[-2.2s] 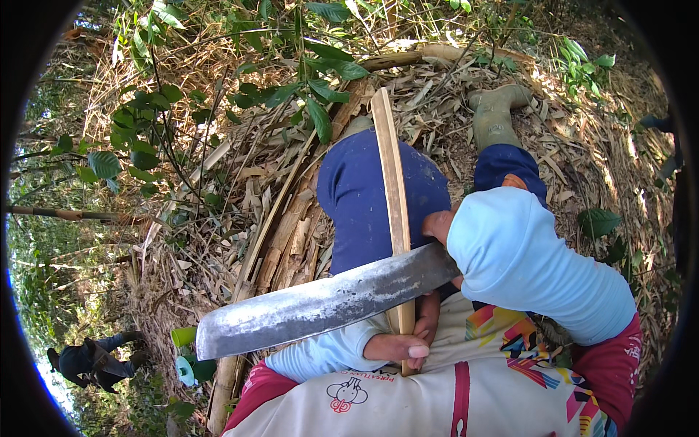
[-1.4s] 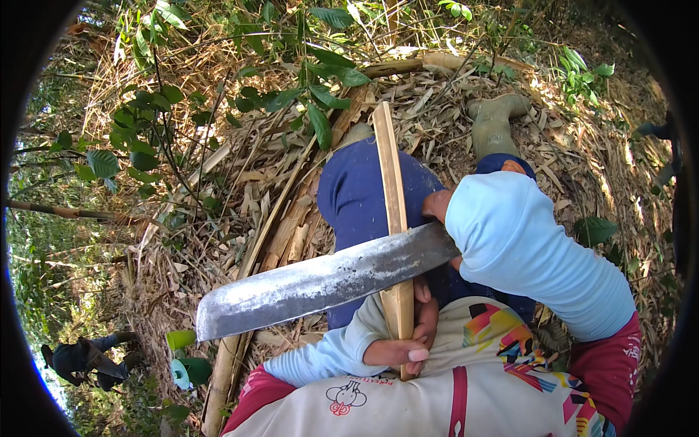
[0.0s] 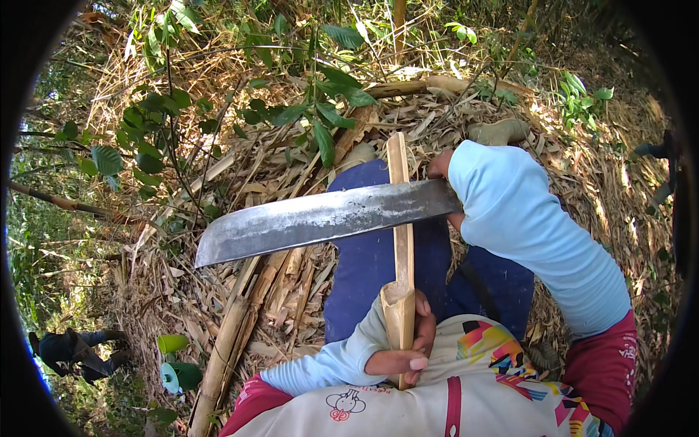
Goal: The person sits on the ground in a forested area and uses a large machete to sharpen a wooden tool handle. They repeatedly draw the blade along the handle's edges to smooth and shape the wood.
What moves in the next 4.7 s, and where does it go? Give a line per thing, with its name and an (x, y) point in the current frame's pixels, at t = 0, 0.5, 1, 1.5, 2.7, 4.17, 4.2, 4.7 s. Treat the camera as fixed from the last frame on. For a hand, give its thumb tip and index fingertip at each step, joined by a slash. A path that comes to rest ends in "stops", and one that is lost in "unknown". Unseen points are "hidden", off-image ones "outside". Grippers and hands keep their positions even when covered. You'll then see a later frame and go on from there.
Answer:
large steel machete: (344, 213) (341, 173) (368, 103) (372, 289) (371, 236) (378, 266) (378, 270) (382, 272)
carved bamboo tool handle: (403, 260) (405, 259) (410, 258) (419, 251) (419, 262) (424, 235) stops
left hand: (422, 364)/(423, 307) (423, 363)/(424, 304) (424, 361)/(428, 305) (437, 350)/(440, 295) (438, 348)/(436, 297) (441, 348)/(440, 285) (442, 347)/(440, 285) (448, 346)/(440, 285)
right hand: (459, 215)/(442, 172) (458, 179)/(445, 144) (470, 169)/(466, 139) (473, 281)/(469, 252) (475, 228)/(463, 191) (478, 261)/(468, 228) (477, 265)/(467, 232) (481, 267)/(468, 233)

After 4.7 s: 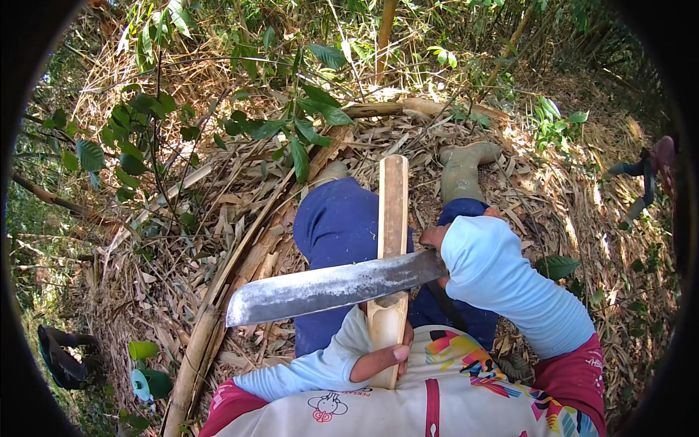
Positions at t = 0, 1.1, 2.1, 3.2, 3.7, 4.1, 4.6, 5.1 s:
large steel machete: (349, 283) (351, 279) (353, 262) (354, 189) (355, 181) (343, 292) (339, 287) (338, 232)
carved bamboo tool handle: (391, 251) (394, 250) (392, 278) (391, 270) (391, 269) (389, 259) (385, 251) (384, 271)
left hand: (413, 351)/(405, 295) (412, 348)/(405, 296) (411, 347)/(401, 294) (409, 347)/(399, 293) (410, 350)/(400, 294) (406, 354)/(404, 306) (403, 359)/(401, 299) (402, 362)/(401, 299)
right hand: (444, 279)/(432, 247) (447, 280)/(436, 247) (447, 258)/(434, 223) (445, 202)/(434, 168) (444, 212)/(443, 179) (435, 285)/(428, 256) (434, 271)/(426, 242) (439, 235)/(426, 197)

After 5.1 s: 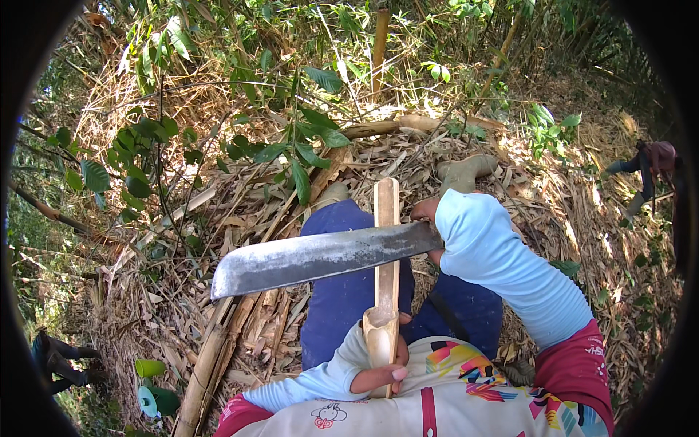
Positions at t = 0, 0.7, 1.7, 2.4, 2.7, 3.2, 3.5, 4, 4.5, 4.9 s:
large steel machete: (341, 252) (359, 140) (346, 275) (347, 215) (392, 119) (347, 279) (333, 320) (331, 308) (334, 276) (334, 243)
carved bamboo tool handle: (386, 287) (389, 284) (383, 292) (379, 286) (383, 287) (377, 306) (379, 286) (379, 274) (378, 293) (379, 290)
left hand: (406, 372)/(403, 314) (405, 373)/(405, 314) (404, 379)/(401, 315) (400, 374)/(398, 312) (398, 379)/(399, 310) (397, 370)/(389, 300) (393, 374)/(400, 351) (392, 374)/(400, 321) (391, 377)/(390, 297) (391, 377)/(393, 298)
right hand: (436, 251)/(422, 216) (443, 195)/(442, 172) (434, 272)/(424, 235) (437, 216)/(426, 183) (447, 175)/(450, 152) (437, 290)/(428, 251) (426, 310)/(415, 277) (426, 287)/(414, 256) (430, 263)/(418, 225) (433, 241)/(422, 203)

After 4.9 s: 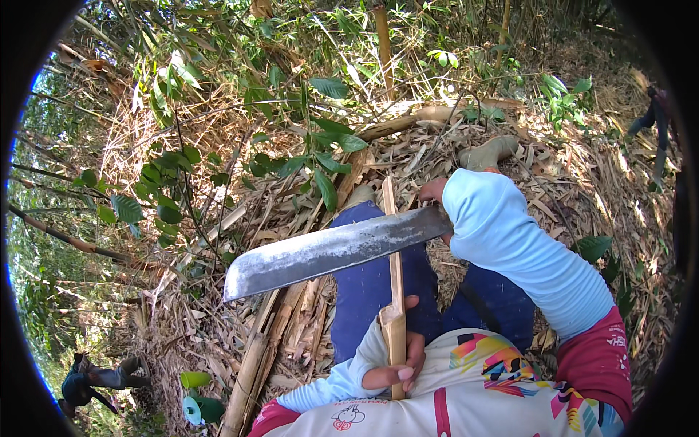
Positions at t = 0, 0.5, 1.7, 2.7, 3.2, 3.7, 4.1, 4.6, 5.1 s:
large steel machete: (349, 245) (347, 219) (477, 239) (469, 242) stops
carved bamboo tool handle: (395, 286) (396, 287) (371, 262) (358, 252) (359, 251) (358, 251) stops
left hand: (410, 371)/(411, 293) (410, 370)/(410, 294) (422, 335)/(382, 274) (409, 328)/(368, 268) (412, 330)/(372, 270) (412, 332)/(371, 271) (411, 333)/(369, 272) stops
right hand: (447, 233)/(430, 196) (448, 209)/(429, 174) (492, 291)/(499, 261) (486, 286)/(491, 258) stops

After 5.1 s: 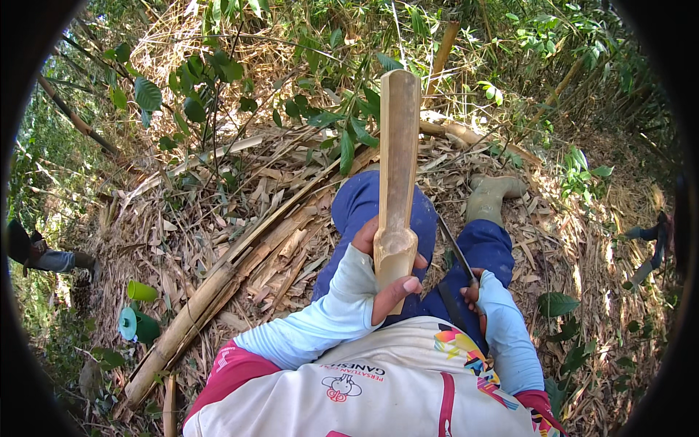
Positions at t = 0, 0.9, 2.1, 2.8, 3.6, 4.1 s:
large steel machete: (457, 250) (457, 250) (466, 246) (521, 156) (455, 147) (461, 149)
carved bamboo tool handle: (396, 196) hidden (380, 207) (427, 239) (443, 236) (446, 233)
right hand: (462, 293)/(469, 273) (462, 293)/(469, 272) (467, 288)/(476, 271) (529, 240)/(517, 218) (495, 222)/(500, 234) (499, 222)/(496, 229)

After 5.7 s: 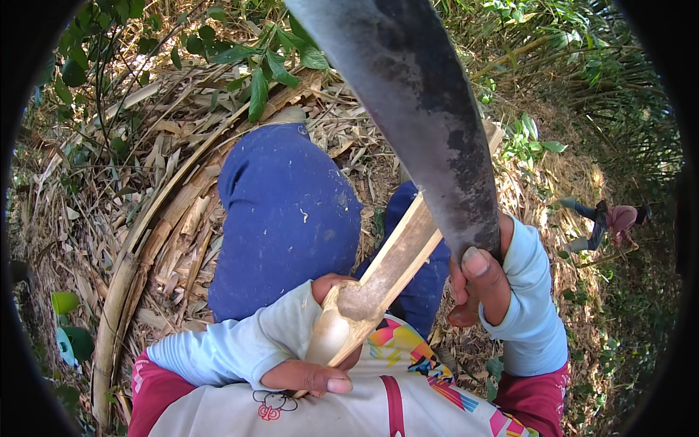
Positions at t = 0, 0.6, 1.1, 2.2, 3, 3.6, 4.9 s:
large steel machete: (426, 109) (339, 163) (307, 197) (451, 117) (423, 111) (307, 188) (437, 107)
carved bamboo tool handle: (401, 257) (388, 277) (421, 229) (396, 264) (396, 255) (412, 224) (405, 255)
right hand: (460, 251)/(456, 259) (439, 283)/(442, 278) (427, 300)/(433, 294) (468, 265)/(461, 269) (464, 253)/(459, 253) (416, 310)/(425, 302) (478, 250)/(467, 250)

